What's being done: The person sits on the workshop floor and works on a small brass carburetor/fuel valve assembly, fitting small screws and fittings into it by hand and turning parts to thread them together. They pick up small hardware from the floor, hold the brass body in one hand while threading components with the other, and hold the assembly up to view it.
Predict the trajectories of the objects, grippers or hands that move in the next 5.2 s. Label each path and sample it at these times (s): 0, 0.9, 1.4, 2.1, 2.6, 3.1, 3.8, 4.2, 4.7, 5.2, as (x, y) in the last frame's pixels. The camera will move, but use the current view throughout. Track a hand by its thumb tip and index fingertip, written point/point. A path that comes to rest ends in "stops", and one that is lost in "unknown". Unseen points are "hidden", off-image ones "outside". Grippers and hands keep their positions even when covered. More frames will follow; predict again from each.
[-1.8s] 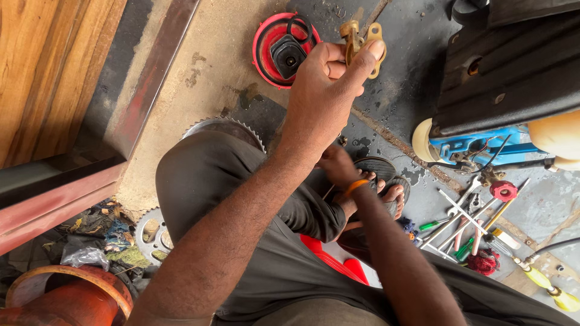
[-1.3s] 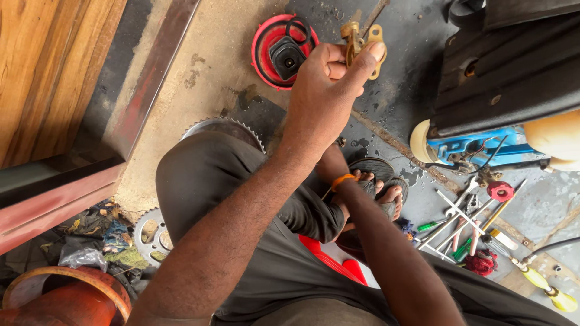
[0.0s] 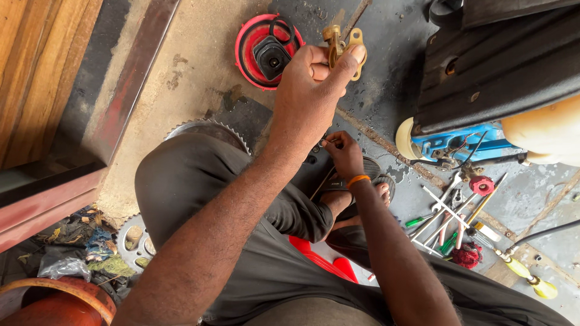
brass valve body: (345, 50) (384, 96) (384, 200) (365, 229) (373, 226) (378, 218) (389, 216) (383, 215) (381, 213) (372, 200)
thin silver washer: (323, 143) (384, 159) (422, 241) (403, 257) hidden hidden hidden hidden hidden hidden
left hand: (359, 56)/(344, 64) (380, 99)/(388, 99) (410, 174)/(419, 183) (385, 154)/(410, 194) (340, 145)/(413, 185) (381, 164)/(403, 189) (402, 180)/(404, 202) (399, 179)/(399, 198) (394, 178)/(397, 198) (378, 166)/(380, 184)
right hand: (321, 141)/(327, 137) (395, 162)/(385, 162) (439, 247)/(427, 241) (418, 269)/(416, 258) (401, 259)/(413, 254) (400, 242)/(400, 241) (390, 267)/(412, 243) (379, 255)/(403, 229) (384, 260)/(397, 231) (425, 235)/(409, 213)

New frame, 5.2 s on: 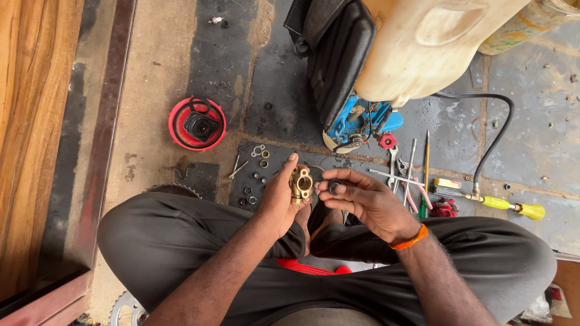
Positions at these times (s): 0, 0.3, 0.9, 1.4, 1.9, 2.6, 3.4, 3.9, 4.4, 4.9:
brass valve body: (302, 185) (302, 185) (304, 185) (313, 193) (313, 199) (316, 200) (315, 198) (312, 198) (323, 191) (327, 193)
black rubber seal ring: (335, 188) (346, 192) (347, 183) (328, 188) hidden hidden (319, 192) hidden hidden hidden
left hand: (291, 157)/(303, 170) (293, 158)/(304, 172) (296, 158)/(307, 173) (305, 166)/(314, 180) (308, 169)/(318, 183) (313, 170)/(322, 184) (309, 167)/(319, 183) (306, 169)/(316, 182) (320, 172)/(320, 179) (320, 172)/(322, 181)
right hand: (342, 187)/(325, 178) (352, 194)/(333, 182) (353, 182)/(339, 179) (332, 189)/(331, 181) (321, 198)/(325, 191) (323, 198)/(326, 187) (328, 195)/(326, 183) (321, 198)/(321, 188) (327, 200)/(324, 185) (331, 205)/(331, 195)

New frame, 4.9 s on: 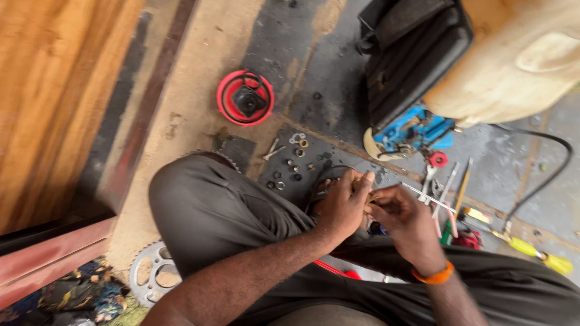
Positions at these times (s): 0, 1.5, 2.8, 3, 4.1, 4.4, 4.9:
brass valve body: (370, 197) (292, 125) (337, 164) (345, 183) (356, 190) stops
brass bushing ring: (300, 152) hidden (387, 178) (412, 203) (385, 194) (364, 188) hidden
brass bushing ring: (304, 143) hidden hidden (350, 187) hidden hidden hidden
left hand: (372, 175)/(367, 184) (269, 104)/(285, 110) (334, 133)/(349, 154) (347, 151)/(357, 176) (353, 160)/(361, 179) (350, 162)/(358, 178) (353, 159)/(356, 178)
right hand: (371, 210)/(373, 200) (300, 142)/(306, 136) (361, 182)/(368, 163) (423, 182)/(395, 180) (386, 205)/(380, 197) (363, 203)/(368, 193) (363, 204)/(364, 191)

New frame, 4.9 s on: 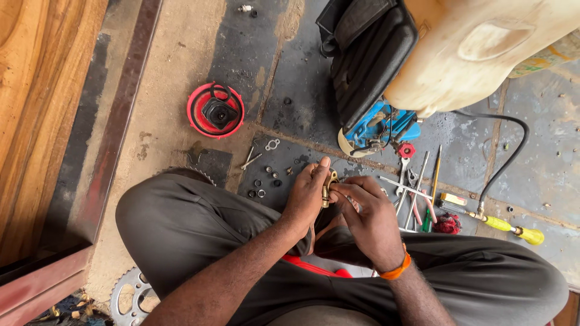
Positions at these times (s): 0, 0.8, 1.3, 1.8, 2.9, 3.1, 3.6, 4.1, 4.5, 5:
brass valve body: (329, 187) (325, 183) (322, 176) (330, 189) (335, 197) (335, 198) (309, 173) (302, 169) (308, 174) (302, 167)
brass bushing ring: hidden (331, 195) (340, 182) (339, 186) hidden hidden hidden hidden hidden hidden
left hand: (324, 159)/(330, 177) (317, 157)/(337, 175) (313, 151)/(332, 167) (327, 162)/(333, 179) (346, 173)/(352, 189) (344, 172)/(352, 191) (307, 155)/(315, 168) (295, 153)/(303, 162) (302, 158)/(310, 168) (295, 148)/(306, 158)
right hand: (336, 201)/(336, 189) (357, 184)/(354, 177) (343, 192)/(344, 181) (345, 188)/(342, 181) (351, 187)/(336, 174) (349, 187)/(337, 174) (294, 158)/(293, 147) (272, 152)/(270, 140) stops

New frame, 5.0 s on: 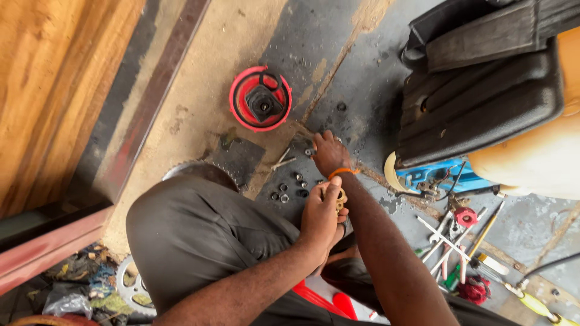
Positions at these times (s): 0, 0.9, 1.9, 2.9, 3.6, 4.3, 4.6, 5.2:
brass valve body: (337, 199) (339, 191) (370, 257) (372, 254) (370, 294) (379, 274) outside (369, 260)
left hand: (336, 178)/(344, 188) (335, 175)/(341, 183) (373, 233)/(380, 237) (373, 233)/(358, 248) (376, 274)/(375, 264) (383, 238)/(386, 233) (387, 259)/(376, 282) (373, 207)/(384, 261)
right hand: (311, 156)/(315, 143) (313, 160)/(319, 153) (383, 267)/(391, 257) (356, 270)/(390, 240) (349, 306)/(386, 270) (361, 294)/(393, 259) outside/(350, 306) (394, 284)/(418, 243)

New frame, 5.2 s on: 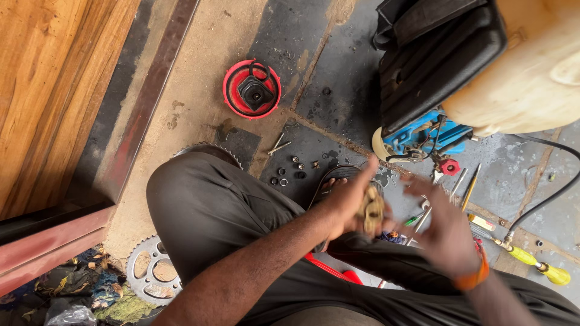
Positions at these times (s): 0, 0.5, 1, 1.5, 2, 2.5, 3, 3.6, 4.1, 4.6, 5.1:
brass valve body: (372, 209) (304, 132) (312, 137) (348, 177) (351, 184) (347, 181) (344, 173) (345, 179) (354, 190) stops
small dark valve insert: (295, 159) (316, 167) (346, 177) (390, 192) hidden hidden hidden hidden hidden hidden hidden
small dark valve insert: (300, 166) hidden hidden hidden hidden hidden hidden (394, 208) (380, 200) (365, 202) (359, 204)
left hand: (369, 159)/(385, 209) (267, 95)/(311, 116) (283, 100)/(324, 120) (334, 131)/(365, 166) (334, 141)/(366, 172) (327, 136)/(363, 170) (321, 125)/(360, 162) (315, 131)/(353, 169) (332, 151)/(359, 182) (335, 155)/(359, 183) (336, 156)/(356, 188)
right hand: (396, 228)/(412, 187) (322, 156)/(328, 150) (334, 136)/(318, 130) (395, 202)/(384, 184) (360, 213)/(381, 184) (338, 210)/(370, 174) (353, 218)/(385, 178) (401, 217)/(390, 198) (379, 209)/(379, 195) (362, 210)/(369, 196) (355, 211)/(363, 197)

